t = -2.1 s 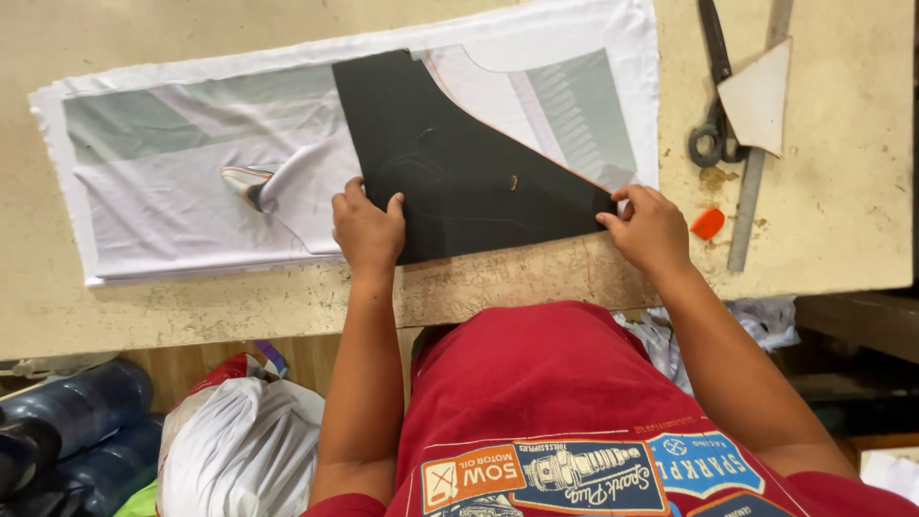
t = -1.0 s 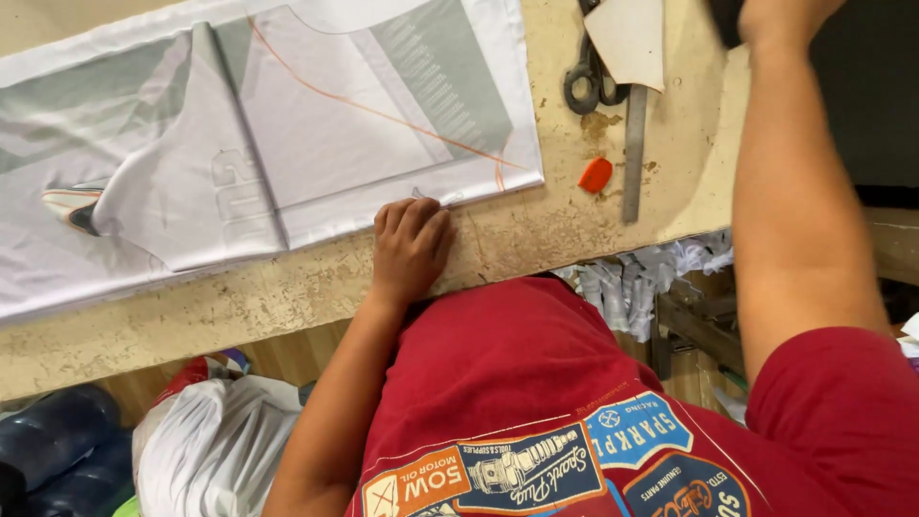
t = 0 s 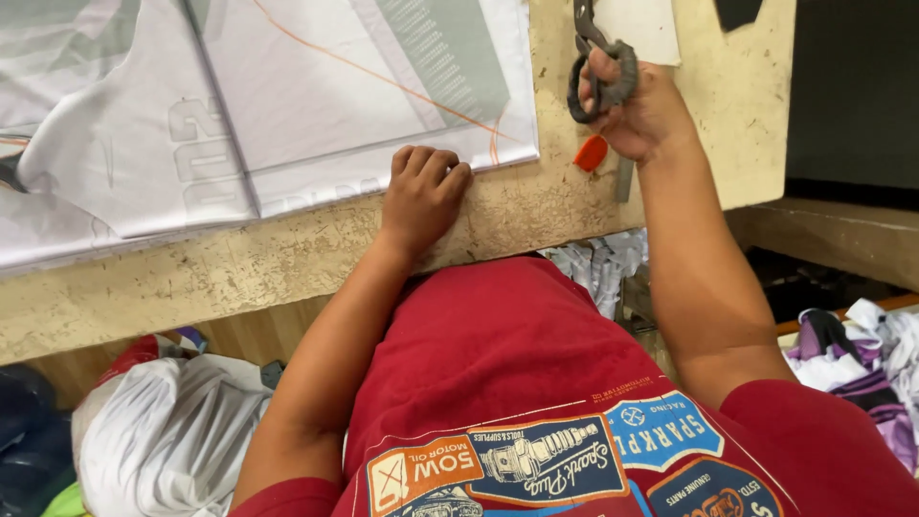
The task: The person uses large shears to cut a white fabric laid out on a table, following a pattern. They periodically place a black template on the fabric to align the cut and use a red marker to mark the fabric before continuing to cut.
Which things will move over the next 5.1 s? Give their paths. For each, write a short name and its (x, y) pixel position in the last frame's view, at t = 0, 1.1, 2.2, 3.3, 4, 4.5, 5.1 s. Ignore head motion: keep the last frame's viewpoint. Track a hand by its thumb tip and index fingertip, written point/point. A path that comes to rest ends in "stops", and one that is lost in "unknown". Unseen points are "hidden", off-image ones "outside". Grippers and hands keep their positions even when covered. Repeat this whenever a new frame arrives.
large dark shears: (592, 50) (516, 233) (507, 199) (482, 173) (541, 153) (529, 136) (510, 119)
left hand: (458, 163)/(459, 175) (485, 172)/(477, 163) (480, 161)/(481, 158) (480, 156)/(473, 155) (471, 164)/(479, 159) (481, 161)/(488, 152) (483, 158)/(488, 151)
right hand: (586, 64)/(592, 70) (493, 281)/(510, 284) (478, 265)/(498, 267) (443, 235)/(459, 240) (575, 227)/(593, 215) (580, 192)/(594, 177) (560, 180)/(580, 163)

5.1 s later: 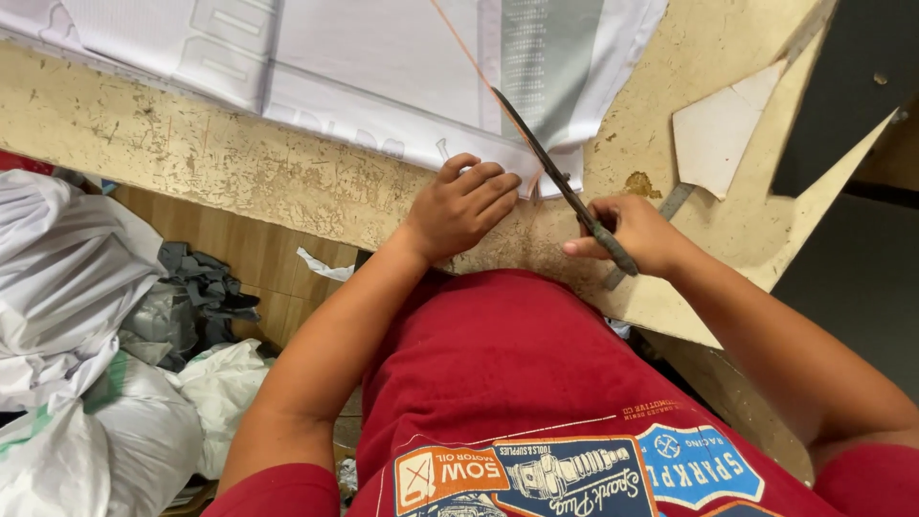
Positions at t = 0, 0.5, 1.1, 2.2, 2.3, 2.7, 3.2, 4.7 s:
large dark shears: (566, 187) (548, 160) (525, 127) (487, 70) (489, 78) (473, 54) (454, 42) outside
left hand: (512, 198)/(520, 192) (509, 193)/(517, 187) (508, 189)/(514, 184) (497, 205)/(503, 198) (473, 184)/(473, 187) (422, 117)/(373, 35) (422, 110)/(373, 33) (357, 92)/(355, 48)
right hand: (566, 253)/(590, 246) (548, 233)/(575, 229) (528, 208)/(554, 197) (497, 158)/(516, 152) (501, 158)/(520, 147) (462, 138)/(504, 139) (443, 124)/(482, 125) (391, 32)/(382, 34)

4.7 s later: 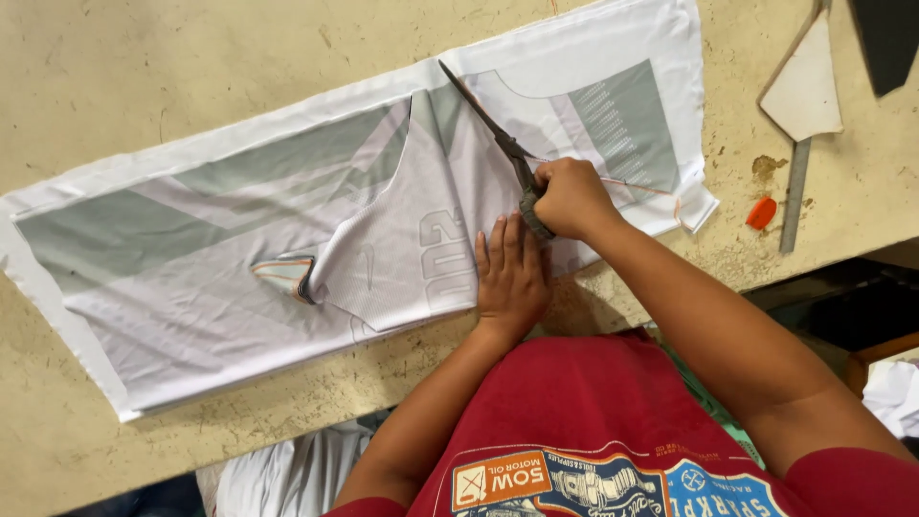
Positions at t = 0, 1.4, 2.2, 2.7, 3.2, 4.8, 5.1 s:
large dark shears: (508, 146) (542, 184) (820, 221) (875, 225) (899, 174) (905, 171) (905, 171)
small black-and-white template: (804, 89) (804, 89) (804, 89) (804, 89) (804, 89) (828, 83) (863, 66)
small white and grey fabric piece: (603, 101) (603, 101) (635, 109) (617, 93) hidden (777, 46) (777, 46)
left hand: (549, 249)/(530, 223) (552, 252)/(537, 221) (626, 51)/(651, 41) (628, 31)/outside unknown
right hand: (548, 198)/(541, 203) (539, 259)/(561, 246) (776, 278)/(781, 274) (821, 268)/(823, 266) (843, 218)/(880, 202) (837, 114)/(837, 98) (888, 104)/(881, 92)

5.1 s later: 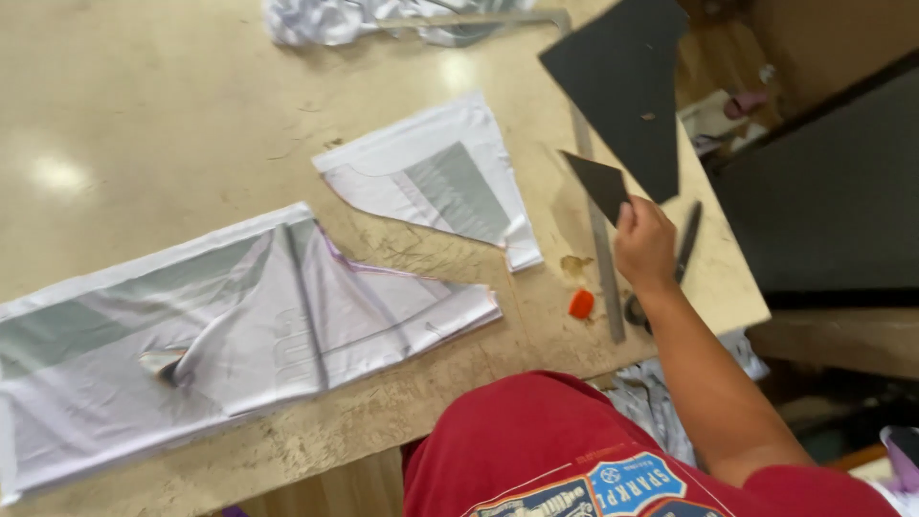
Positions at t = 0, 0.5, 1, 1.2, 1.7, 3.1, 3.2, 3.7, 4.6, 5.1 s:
small black-and-white template: (602, 185) (519, 197) (447, 194) (446, 199) (461, 202) (465, 220) (467, 220) (463, 215) stops
right hand: (626, 209)/(625, 202) (552, 206)/(548, 205) (476, 184)/(475, 183) (474, 188)/(474, 187) (501, 195)/(501, 191) (504, 208)/(499, 208) (504, 208)/(499, 208) (499, 211)/(497, 205) (522, 208)/(513, 202) (583, 319)/(576, 295)

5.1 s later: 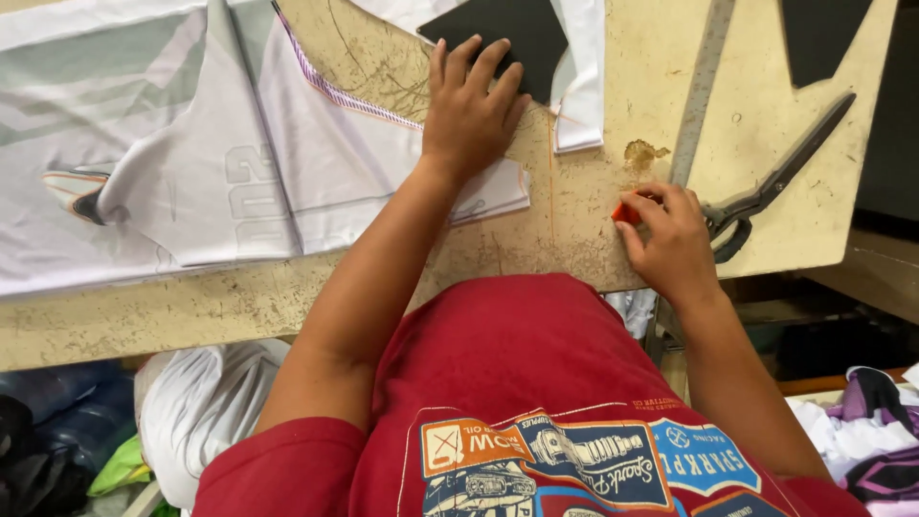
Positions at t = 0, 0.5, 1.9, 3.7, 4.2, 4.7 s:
small black-and-white template: (505, 36) (508, 52) (507, 36) (501, 79) (471, 32) (499, 21)
red tailor's chalk: (626, 214) (620, 160) (599, 28) (390, 35) outside (676, 16)
left hand: (528, 92)/(518, 73) (532, 96)/(517, 74) (536, 105)/(510, 75) (540, 98)/(524, 53) (544, 96)/(528, 33) (541, 94)/(526, 28)
right hand: (623, 226)/(626, 196) (604, 156)/(613, 158) (607, 22)/(615, 24) (388, 33)/(381, 46) outside (529, 22)/(562, 0)

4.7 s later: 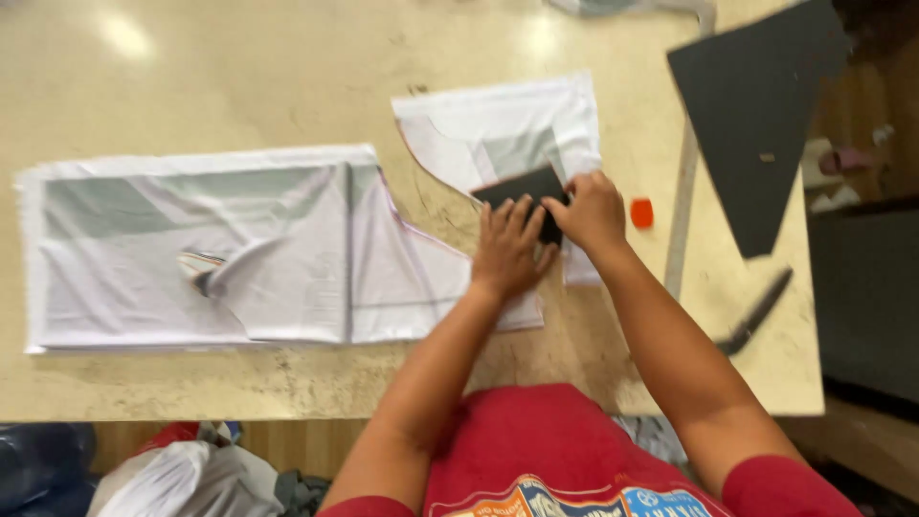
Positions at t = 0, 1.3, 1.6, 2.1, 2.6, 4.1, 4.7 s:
large dark shears: (750, 322) (746, 327) (740, 331) (714, 374) (568, 340) (554, 283) (560, 246)
small black-and-white template: (528, 201) (698, 206) (698, 206) (698, 206) (698, 206) hidden hidden
small white and grey fabric piece: (505, 141) (505, 141) (505, 141) (505, 141) (517, 155) (536, 131) (533, 125)
left hand: (552, 247)/(544, 206) (542, 240)/(546, 223) (542, 235)/(546, 222) (514, 222)/(520, 211) (546, 220)/(553, 221) (563, 223)/(561, 228) (557, 221)/(559, 219)
right hand: (546, 203)/(568, 193) (673, 337)/(701, 329) (695, 351)/(715, 348) (681, 373)/(696, 395) (548, 374)/(560, 390) (522, 314)/(535, 323) (519, 263)/(529, 286)

